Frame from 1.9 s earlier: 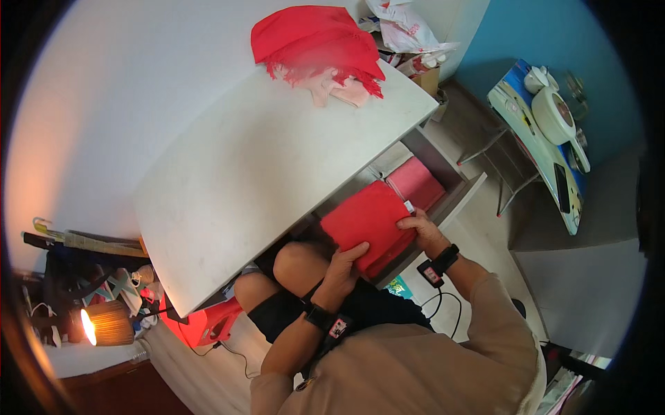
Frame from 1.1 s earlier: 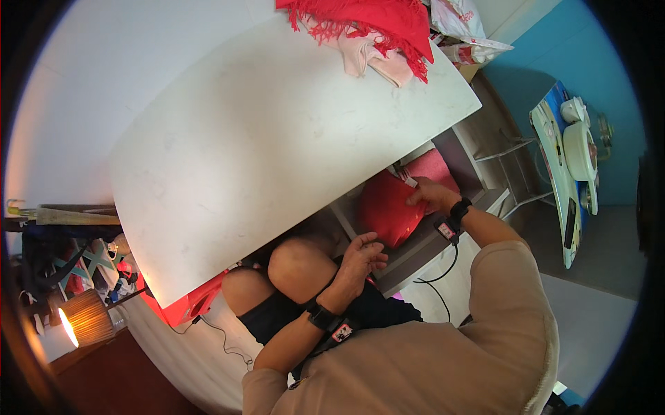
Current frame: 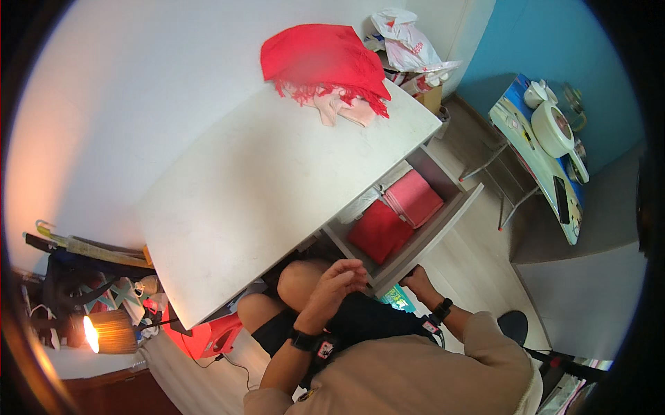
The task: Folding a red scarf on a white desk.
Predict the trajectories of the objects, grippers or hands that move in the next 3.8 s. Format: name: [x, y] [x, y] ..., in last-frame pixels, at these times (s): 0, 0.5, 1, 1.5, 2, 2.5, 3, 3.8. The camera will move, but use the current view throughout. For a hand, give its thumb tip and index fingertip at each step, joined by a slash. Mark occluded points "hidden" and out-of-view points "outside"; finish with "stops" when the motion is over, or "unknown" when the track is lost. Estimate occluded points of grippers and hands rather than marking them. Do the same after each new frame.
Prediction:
grey desk drawer: [429, 242] [385, 189] stops
red fringed scarf: [324, 60] [324, 60] [324, 60] [311, 62] [317, 52] [286, 11] [338, 305] [227, 331]
left hand: [351, 272]/[358, 265] [241, 283]/[240, 275] [253, 310]/[251, 305] [255, 308]/[253, 304] [255, 306]/[255, 303] [231, 265]/[227, 254] [310, 264]/[316, 254] [94, 321]/[92, 309]
right hand: [395, 279]/[394, 269] [360, 227]/[359, 224] [365, 197]/[360, 195] [320, 49]/[317, 46] outside unknown

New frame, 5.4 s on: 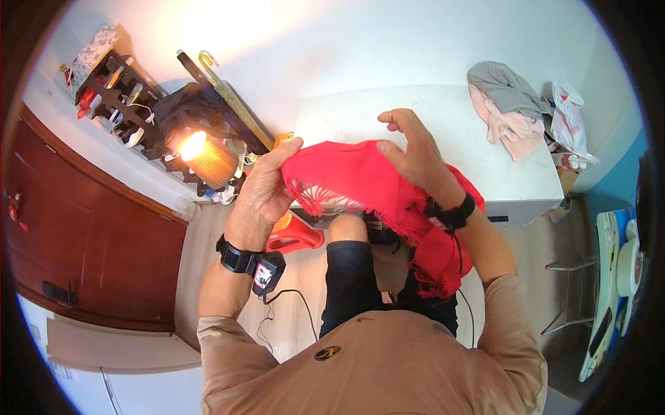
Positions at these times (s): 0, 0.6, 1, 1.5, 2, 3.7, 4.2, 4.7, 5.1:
red fringed scarf: [369, 187] [420, 198] [421, 201] [428, 200] [421, 183] [475, 101] [426, 92] [424, 134] [437, 173]
left hand: [293, 140]/[307, 144] [317, 163]/[336, 162] [326, 178]/[332, 168] [337, 180]/[333, 182] [376, 151]/[379, 124] [368, 45]/[387, 41] [281, 98]/[287, 84] [248, 135]/[248, 134] [211, 202]/[211, 204]
right hand: [381, 136]/[387, 124] [345, 181]/[344, 180] [352, 172]/[353, 186] [370, 163]/[367, 178] [416, 114]/[422, 131] unknown

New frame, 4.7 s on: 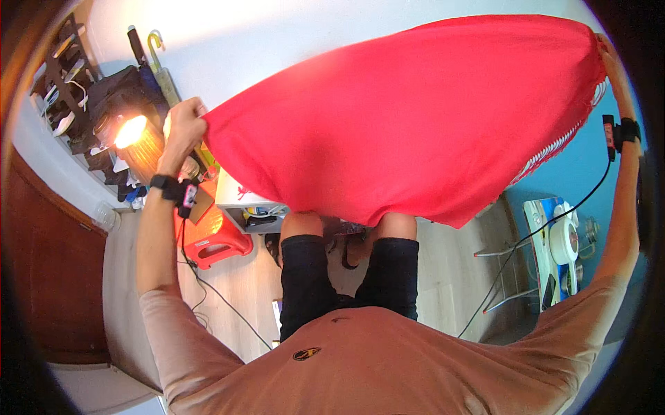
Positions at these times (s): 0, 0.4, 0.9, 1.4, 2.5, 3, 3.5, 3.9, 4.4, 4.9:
red fringed scarf: [400, 124] [410, 158] [348, 252] [366, 251] [367, 245] [347, 242] [341, 238] [328, 238] [321, 244] [290, 228]
left hand: [198, 120]/[198, 119] [143, 201]/[143, 203] [195, 259]/[194, 258] [358, 274]/[367, 256] [348, 266]/[351, 262] [366, 273]/[355, 270] [349, 261]/[355, 258] [338, 259]/[341, 246] [292, 219]/[285, 220] [293, 251]/[284, 220]
right hand: [593, 41]/[588, 35] [556, 90]/[552, 92] [438, 321]/[431, 322] [421, 298]/[417, 299] [407, 271]/[411, 270] [386, 307]/[383, 297] [375, 308]/[370, 299] [377, 301]/[377, 292] [361, 299]/[362, 296] [281, 172]/[278, 169]

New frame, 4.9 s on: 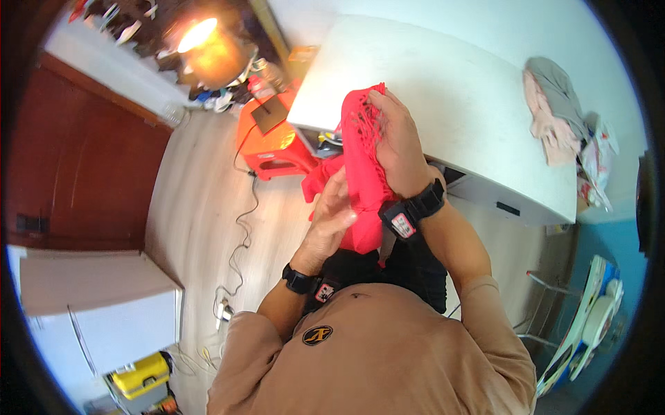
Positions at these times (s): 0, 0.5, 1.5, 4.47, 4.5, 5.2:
red fringed scarf: [359, 176] [335, 201] [336, 193] [419, 212] [424, 213] [426, 197]
left hand: [352, 207]/[356, 164] [318, 198]/[323, 183] [328, 207]/[322, 190] [335, 181]/[347, 182] [351, 189]/[362, 190] [358, 208]/[358, 207]
right hand: [367, 105]/[364, 102] [332, 148]/[324, 138] [336, 120]/[343, 122] [380, 247]/[396, 216] [368, 247]/[383, 216] [386, 217]/[406, 191]

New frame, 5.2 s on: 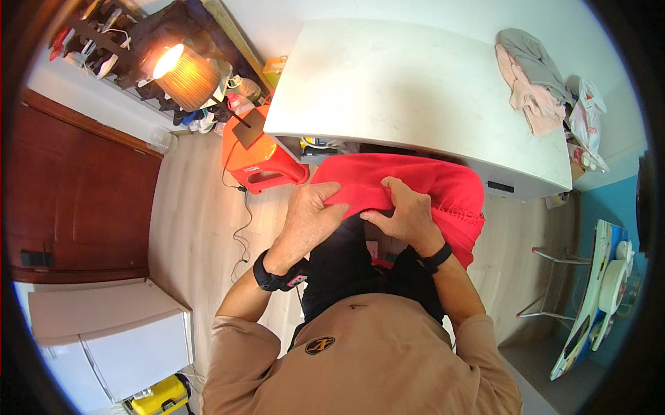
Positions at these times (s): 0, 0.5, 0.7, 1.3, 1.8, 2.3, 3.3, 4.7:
red fringed scarf: [405, 185] [401, 186] [399, 185] [394, 205] [373, 232] [362, 230] [485, 259] [492, 235]
left hand: [337, 205]/[337, 203] [345, 210]/[350, 206] [379, 216]/[369, 226] [303, 218]/[304, 208] [251, 220]/[251, 215] [228, 233]/[228, 227] [524, 270]/[526, 238] [552, 108]/[554, 136]
right hand: [369, 211]/[386, 182] [373, 232]/[386, 198] [378, 217]/[384, 196] [435, 260]/[441, 259] [467, 316]/[472, 316] [454, 338]/[455, 336] [639, 208]/[636, 202] [589, 292]/[593, 285]

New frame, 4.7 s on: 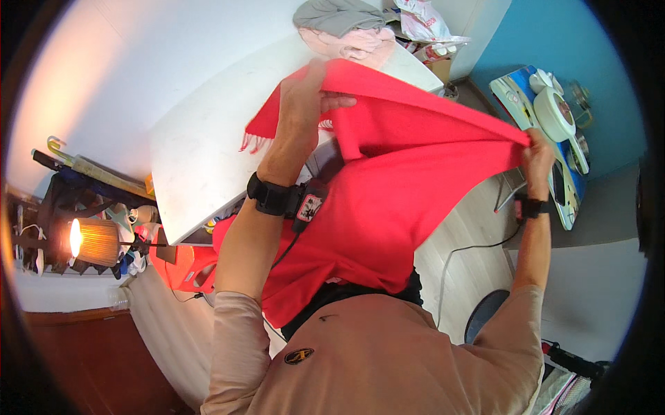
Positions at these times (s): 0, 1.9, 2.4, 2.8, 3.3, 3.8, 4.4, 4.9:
red fringed scarf: [374, 192] [277, 246] [244, 259] [287, 242] [263, 271] [251, 275] [280, 242] [280, 244]
left hand: [318, 57]/[346, 73] [302, 202]/[297, 196] [234, 186]/[218, 164] [231, 306]/[235, 306] [258, 278]/[273, 287] [229, 299]/[234, 300] [283, 259]/[296, 261] [233, 256]/[223, 245]
right hand: [527, 145]/[526, 136] [316, 215]/[307, 209] [265, 178]/[273, 179] [257, 81]/[258, 73] [236, 226]/[236, 227] [238, 229]/[231, 227] [288, 226]/[283, 218] [260, 209]/[267, 213]

